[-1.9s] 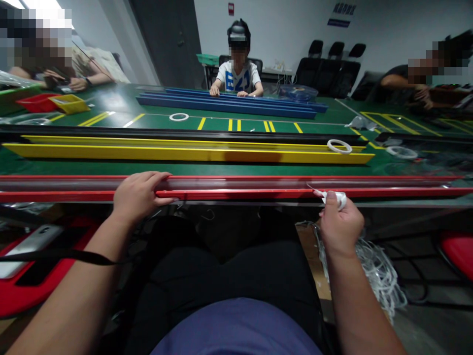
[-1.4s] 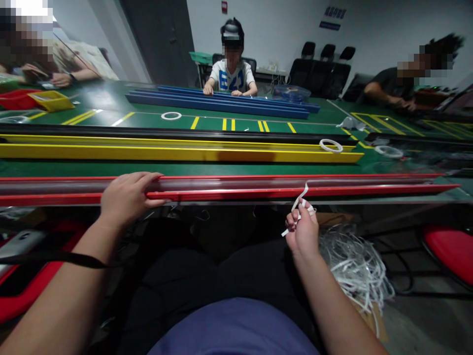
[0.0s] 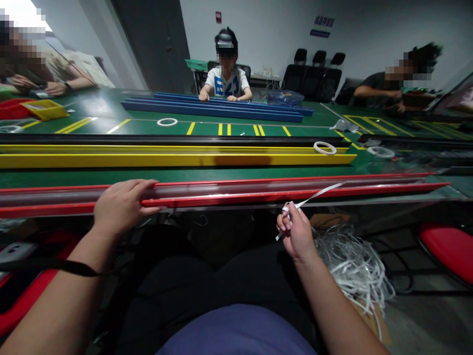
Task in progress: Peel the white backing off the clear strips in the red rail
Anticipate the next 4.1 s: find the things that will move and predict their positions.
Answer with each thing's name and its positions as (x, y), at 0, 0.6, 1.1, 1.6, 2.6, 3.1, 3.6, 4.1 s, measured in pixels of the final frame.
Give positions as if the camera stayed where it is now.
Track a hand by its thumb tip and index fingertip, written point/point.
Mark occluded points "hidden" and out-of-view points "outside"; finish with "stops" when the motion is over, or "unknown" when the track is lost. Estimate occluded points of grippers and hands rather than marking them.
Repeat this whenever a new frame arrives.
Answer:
long red rail: (219, 194) (203, 194) (193, 194) (194, 194) (195, 193) (193, 194) (191, 194) (189, 195)
white backing strip: (293, 208) (281, 209) (262, 218) (259, 221) (243, 240) (239, 242) stops
left hand: (161, 201)/(155, 183) (120, 203)/(116, 184) (109, 200)/(106, 181) (165, 200)/(158, 181) (163, 200)/(154, 180) (163, 200)/(155, 180) (162, 201)/(153, 181) (160, 203)/(151, 182)
right hand: (291, 201)/(286, 214) (274, 208)/(271, 219) (254, 217)/(251, 229) (250, 220)/(248, 232) (230, 244)/(233, 255) (228, 248)/(232, 256) (227, 250)/(232, 258) (226, 251)/(232, 260)

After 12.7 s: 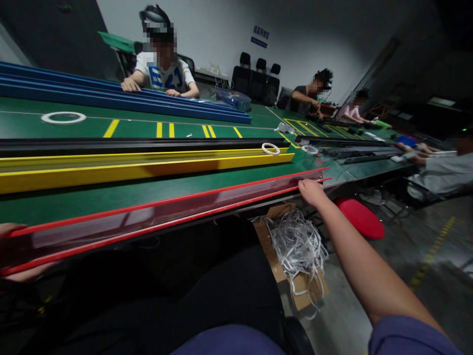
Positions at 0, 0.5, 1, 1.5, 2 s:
long red rail: (126, 224) (124, 225) (108, 223) (111, 223) (120, 221)
right hand: (300, 183)/(299, 189) (284, 191)/(280, 192) (256, 179)/(262, 190) (232, 178)/(239, 187) (235, 180)/(241, 185)

